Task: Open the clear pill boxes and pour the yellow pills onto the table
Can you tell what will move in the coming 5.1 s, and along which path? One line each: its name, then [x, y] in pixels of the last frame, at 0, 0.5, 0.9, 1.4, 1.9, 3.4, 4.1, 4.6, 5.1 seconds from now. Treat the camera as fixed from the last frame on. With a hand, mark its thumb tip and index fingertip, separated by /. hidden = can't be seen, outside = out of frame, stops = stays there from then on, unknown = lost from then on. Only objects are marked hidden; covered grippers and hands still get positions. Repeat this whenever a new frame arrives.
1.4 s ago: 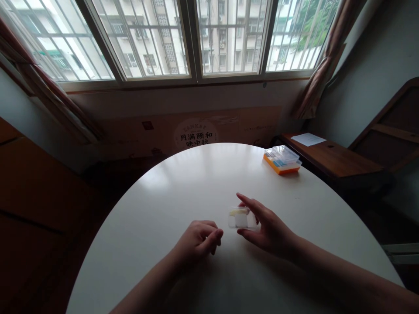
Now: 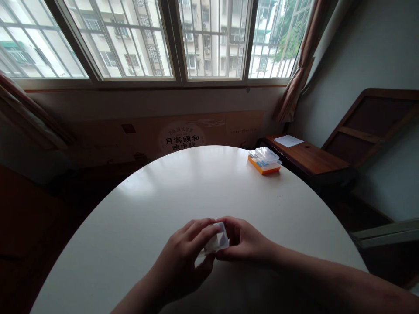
small clear pill box: [216, 239] [213, 247] [206, 241] [203, 245] [215, 211] [226, 194] [229, 192] stops
larger clear pill box: [267, 155] [267, 155] [267, 155] [267, 155] [267, 155] [267, 155] [265, 154] [264, 150] [210, 234]
pale yellow capsules: [206, 231] [204, 236] [203, 240] [202, 245] [215, 209] hidden hidden hidden [197, 249]
left hand: [206, 250]/[223, 230] [209, 253]/[219, 234] [195, 218]/[198, 223] [198, 218]/[199, 213] [209, 245]/[196, 210] [215, 247]/[222, 228] [208, 237]/[212, 245] [208, 242]/[217, 237] [206, 251]/[201, 216]
right hand: [219, 257]/[210, 230] [219, 267]/[210, 239] [220, 263]/[207, 227] [220, 270]/[208, 226] [226, 223]/[220, 196] [234, 204]/[228, 190] [264, 155]/[272, 142] [263, 158]/[275, 137] [227, 251]/[237, 188]

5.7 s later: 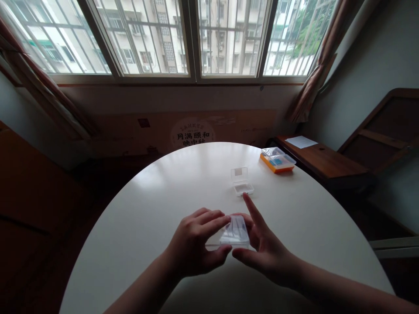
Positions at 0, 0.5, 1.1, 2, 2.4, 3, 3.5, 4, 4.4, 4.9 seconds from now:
larger clear pill box: [230, 233] [232, 229] [233, 233] [236, 233] [234, 236] [226, 230] [237, 207] [212, 221] [239, 197] [215, 223]
bright yellow pills: hidden hidden hidden hidden [207, 239] [212, 229] [234, 209] [228, 217] [223, 223] [223, 223]
left hand: [229, 247]/[235, 222] [231, 239]/[235, 222] [219, 244]/[234, 223] [222, 241]/[236, 225] [220, 231]/[229, 220] [206, 203]/[208, 199] [230, 243]/[219, 205] [229, 241]/[225, 210] [230, 241]/[223, 207] [229, 237]/[226, 214]
right hand: [238, 256]/[247, 196] [241, 247]/[244, 196] [240, 249]/[243, 195] [241, 245]/[242, 196] [244, 252]/[245, 195] [244, 257]/[235, 204] [255, 223]/[237, 201] [246, 229]/[221, 229] [253, 214]/[246, 191] [246, 228]/[228, 230]

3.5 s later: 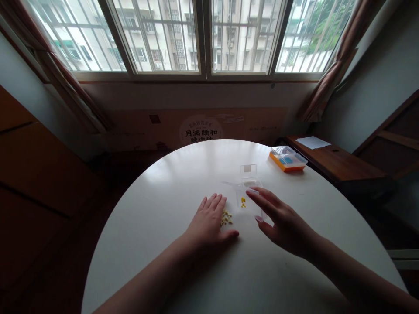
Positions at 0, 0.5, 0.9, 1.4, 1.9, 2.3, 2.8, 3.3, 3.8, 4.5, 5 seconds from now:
larger clear pill box: [247, 199] [224, 210] [251, 189] [226, 212] [259, 181] [273, 174] [257, 191] [254, 209] [231, 198] [154, 177] [150, 174]
bright yellow pills: [243, 202] [236, 209] [231, 215] stops
left hand: [238, 235]/[227, 199] [236, 233]/[233, 204] [237, 232]/[232, 200] [236, 229]/[234, 207] [240, 234]/[237, 203] [242, 235]/[246, 220] [233, 214]/[238, 197] [254, 226]/[259, 189] [231, 211]/[236, 182] [159, 179]/[149, 172] [154, 175]/[143, 167]
right hand: [263, 217]/[248, 193] [255, 222]/[231, 219] [262, 208]/[257, 184] [255, 221]/[238, 222] [268, 199]/[270, 176] [277, 196]/[299, 163] [266, 204]/[266, 188] [262, 227]/[259, 202] [258, 216]/[252, 192] [262, 196]/[260, 180] [254, 187]/[251, 180]

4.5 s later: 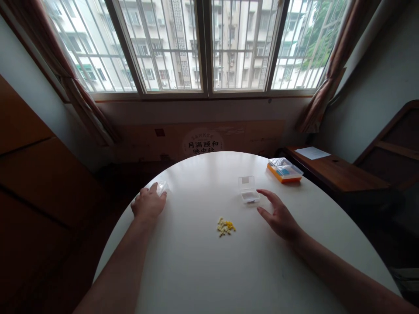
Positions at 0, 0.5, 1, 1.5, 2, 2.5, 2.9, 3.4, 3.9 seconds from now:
small clear pill box: [249, 193] [246, 191] [218, 185] [217, 186] [208, 183] [181, 172] [166, 171] stops
larger clear pill box: [159, 189] [156, 186] [158, 189] [159, 187] [156, 185] [155, 185] [157, 185] [156, 185] [165, 175]
left hand: [164, 191]/[155, 184] [159, 187]/[150, 180] [163, 192]/[160, 184] [160, 194]/[157, 184] [160, 192]/[157, 186] [158, 192]/[156, 187] [159, 192]/[157, 189] [160, 186]/[155, 183] [169, 183]/[171, 177]
right hand: [260, 208]/[258, 192] [253, 199]/[250, 192] [228, 195]/[217, 171] [232, 192]/[221, 185] [213, 192]/[213, 190] [182, 182]/[184, 178] [169, 182]/[171, 178] [202, 171]/[194, 161] [286, 165]/[293, 161]

